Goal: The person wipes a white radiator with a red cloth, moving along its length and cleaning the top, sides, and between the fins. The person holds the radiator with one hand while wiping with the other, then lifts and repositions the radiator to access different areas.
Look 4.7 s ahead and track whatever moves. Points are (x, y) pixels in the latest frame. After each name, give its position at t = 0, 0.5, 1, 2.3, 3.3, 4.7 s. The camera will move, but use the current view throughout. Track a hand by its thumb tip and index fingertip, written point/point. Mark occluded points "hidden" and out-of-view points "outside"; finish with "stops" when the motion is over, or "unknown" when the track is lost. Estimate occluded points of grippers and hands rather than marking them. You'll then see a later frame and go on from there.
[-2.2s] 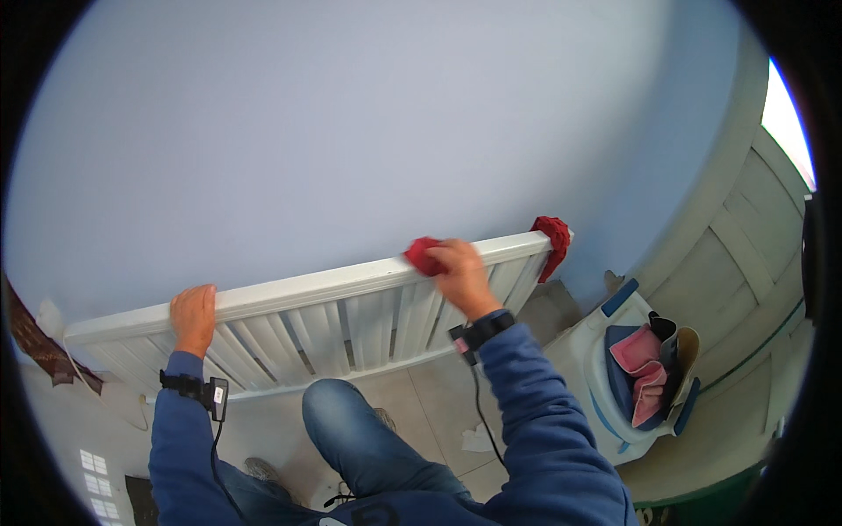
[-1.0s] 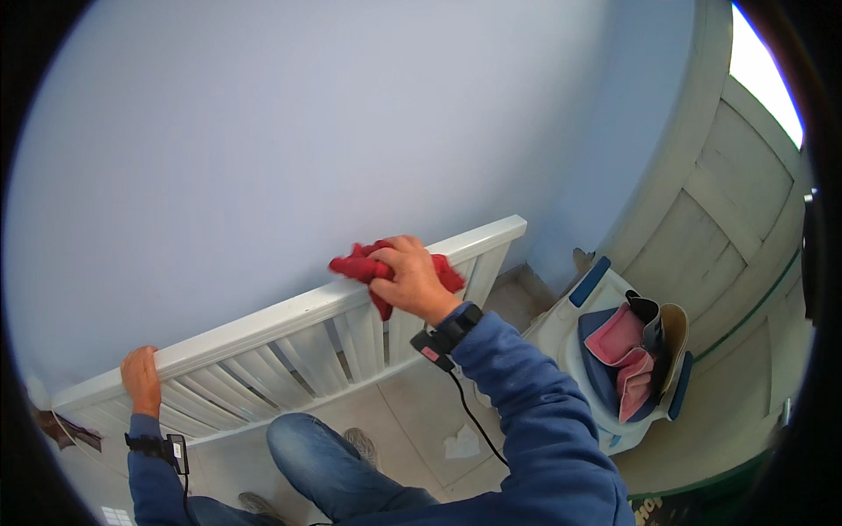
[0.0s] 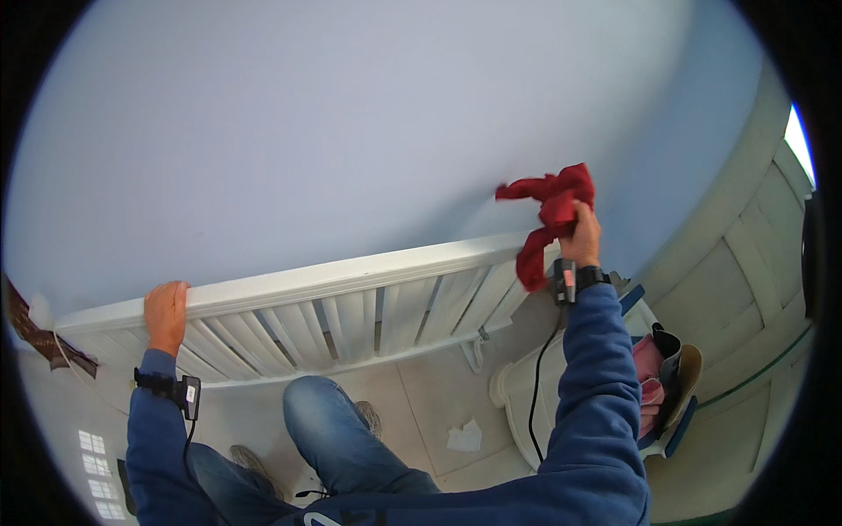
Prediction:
red cloth: (555, 208) (493, 231) (411, 256) (171, 297) (121, 324) (90, 328)
left hand: (180, 287)/(184, 292) (189, 284)/(191, 280) (161, 310)/(151, 290) (144, 334)/(128, 310) (109, 340)/(93, 305) (81, 354)/(67, 329)
right hand: (560, 212)/(564, 201) (505, 236)/(505, 218) (423, 264)/(413, 240) (181, 296)/(173, 267) (125, 327)/(112, 310) (87, 325)/(77, 317)

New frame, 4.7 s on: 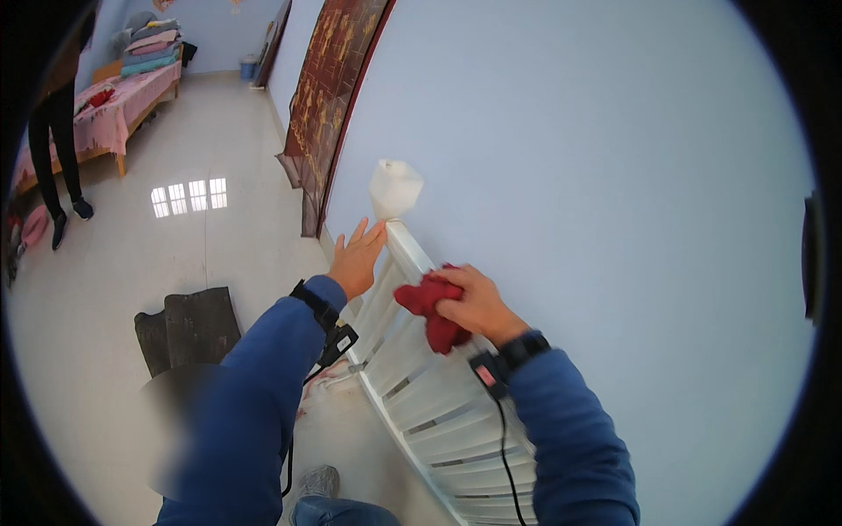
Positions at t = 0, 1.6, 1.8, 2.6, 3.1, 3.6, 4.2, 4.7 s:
red cloth: (434, 306) (579, 503) outside hidden outside outside outside outside
left hand: (361, 264)/(382, 232) (485, 432)/(536, 396) (490, 455)/(548, 414) (470, 436)/(536, 397) (481, 447)/(545, 400) outside/(566, 501) outside (501, 474)/(538, 449)
right hand: (438, 304)/(431, 273) (573, 516)/(586, 492) outside/(612, 523) unknown

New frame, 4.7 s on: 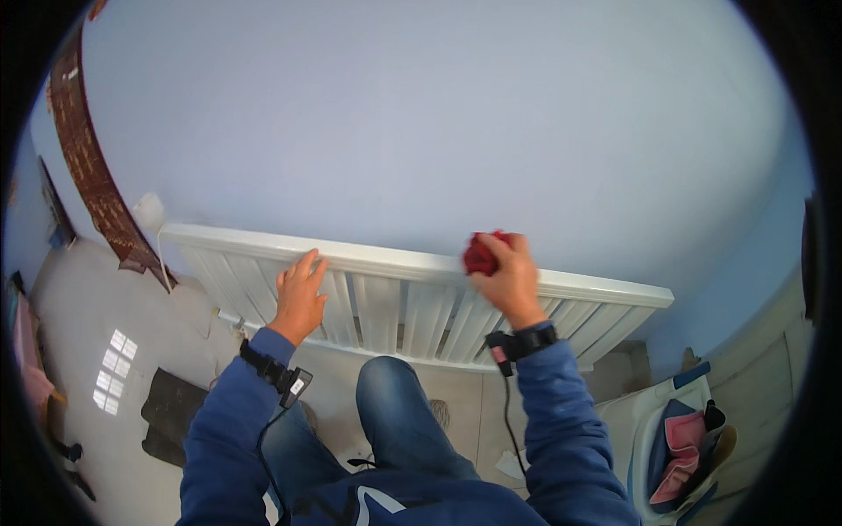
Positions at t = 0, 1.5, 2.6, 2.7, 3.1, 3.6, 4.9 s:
red cloth: (485, 254) (477, 372) (533, 394) (582, 388) (573, 379) (567, 387) (336, 362)
left hand: (319, 296)/(319, 260) (288, 276)/(307, 247) (281, 280)/(300, 248) (279, 280)/(297, 247) (273, 283)/(290, 248) (280, 283)/(299, 252) (327, 357)/(340, 335)
right hand: (477, 271)/(483, 237) (488, 360)/(490, 357) (541, 391)/(540, 387) (567, 397)/(586, 384) (571, 375)/(578, 377) (563, 390)/(570, 385) (337, 400)/(324, 337)

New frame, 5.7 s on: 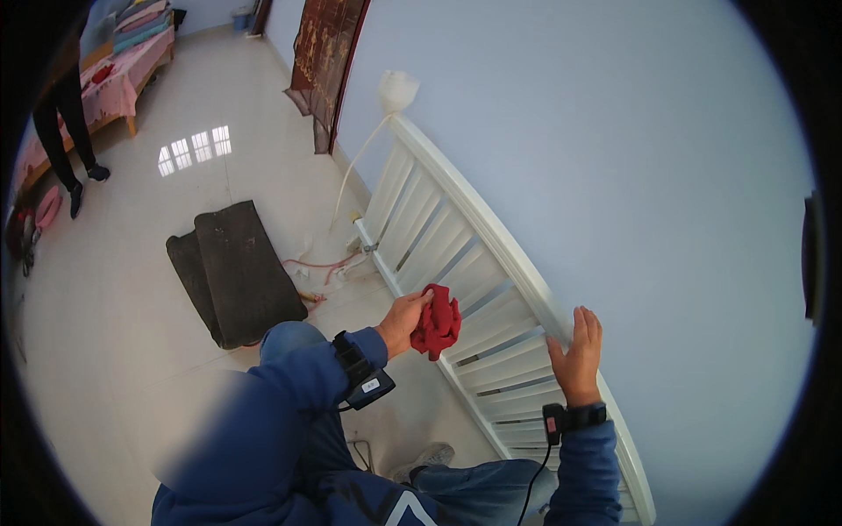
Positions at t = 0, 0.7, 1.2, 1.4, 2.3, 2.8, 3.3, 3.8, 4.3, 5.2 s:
red cloth: (437, 321) (431, 321) (430, 303) (401, 283) (387, 326) (419, 385) (539, 464) outside outside (565, 510)
white radiator: (467, 309) (467, 309) (467, 309) (467, 309) (467, 309) (467, 309) (467, 309) (509, 360) (505, 355) (508, 414)
small folding stool with metal frame: (360, 455) (360, 455) (360, 455) (360, 455) (304, 456) (318, 465) stops
left hand: (429, 290)/(444, 296) (430, 290)/(440, 301) (419, 268)/(430, 281) (385, 249)/(401, 254) (384, 296)/(394, 307) (426, 352)/(438, 368) (519, 398)/(541, 380) (566, 365)/(583, 360) (544, 345)/(565, 346) (474, 296)/(505, 298)
right hand: (554, 341)/(576, 311) (546, 332)/(568, 321) (538, 315)/(560, 293) (406, 422)/(410, 414) (289, 477)/(286, 500) (419, 412)/(453, 379) (553, 488)/(555, 459) outside outside/(543, 525) (566, 523)/(582, 500)

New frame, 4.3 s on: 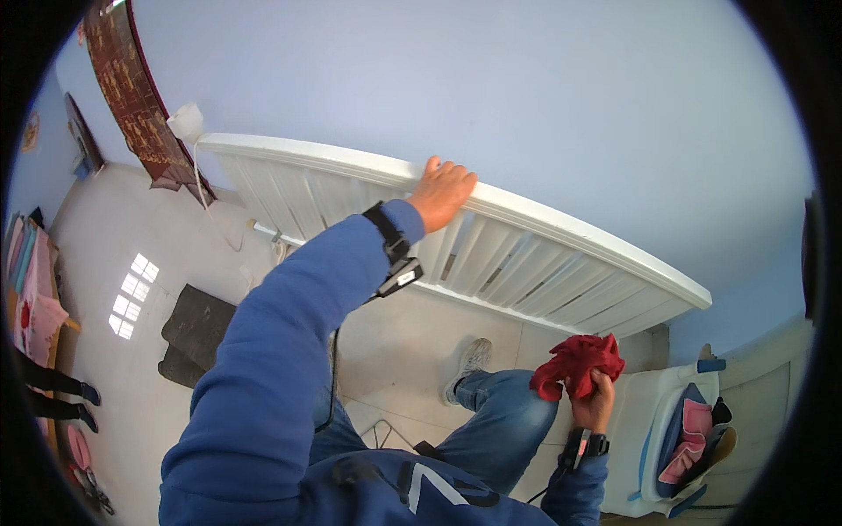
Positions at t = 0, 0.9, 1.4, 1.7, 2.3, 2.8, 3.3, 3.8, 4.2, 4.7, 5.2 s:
red cloth: (579, 364) (592, 324) (603, 357) (645, 336) (644, 370) (554, 313) (535, 357) (649, 392) (625, 383) (603, 450) (591, 479)
white radiator: (441, 230) (468, 274) (473, 299) (455, 302) (364, 248) (364, 248) (364, 248) (440, 278) (362, 252) (367, 305) (401, 352)
small folding stool with metal frame: (384, 437) (384, 437) (384, 437) (384, 437) (384, 437) (384, 437) (384, 437) (384, 437) (384, 437) (384, 437) (363, 502)
left hand: (452, 196)/(471, 182) (354, 203)/(378, 185) (337, 208)/(363, 190) (333, 207)/(357, 188) (342, 219)/(351, 188) (374, 346)/(374, 335) (377, 355)/(375, 341) (395, 251)/(366, 218) (426, 237)/(390, 221) (386, 260)/(360, 238) (374, 515)/(370, 506)
right hand: (595, 373)/(597, 351) (604, 336)/(602, 304) (610, 376)/(612, 338) (666, 345)/(665, 311) (647, 402)/(660, 374) (575, 319)/(576, 281) (570, 372)/(564, 314) (656, 386)/(691, 345) (640, 375)/(646, 333) (621, 445)/(632, 403) (615, 481)/(634, 429)

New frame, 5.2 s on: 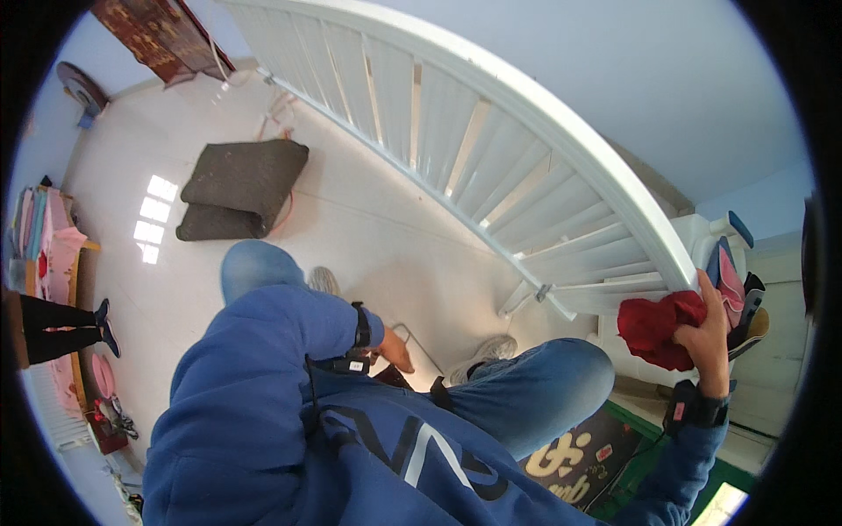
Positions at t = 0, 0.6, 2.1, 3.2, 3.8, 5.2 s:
red cloth: (659, 327) (667, 328) (459, 401) (469, 385) (488, 360) hidden
white radiator: (460, 145) (506, 185) (443, 266) stops
small folding stool with metal frame: (399, 362) (405, 426) (404, 422) (404, 422) hidden hidden
left hand: (413, 374)/(407, 367) (402, 449)/(392, 452) (452, 412)/(468, 371) (471, 290)/(489, 255) (504, 292)/(529, 279) (504, 283)/(525, 275)
right hand: (684, 333)/(700, 272) (694, 340)/(709, 273) (483, 412)/(466, 382) (475, 390)/(472, 361) (458, 367)/(451, 356) (436, 369)/(437, 361)

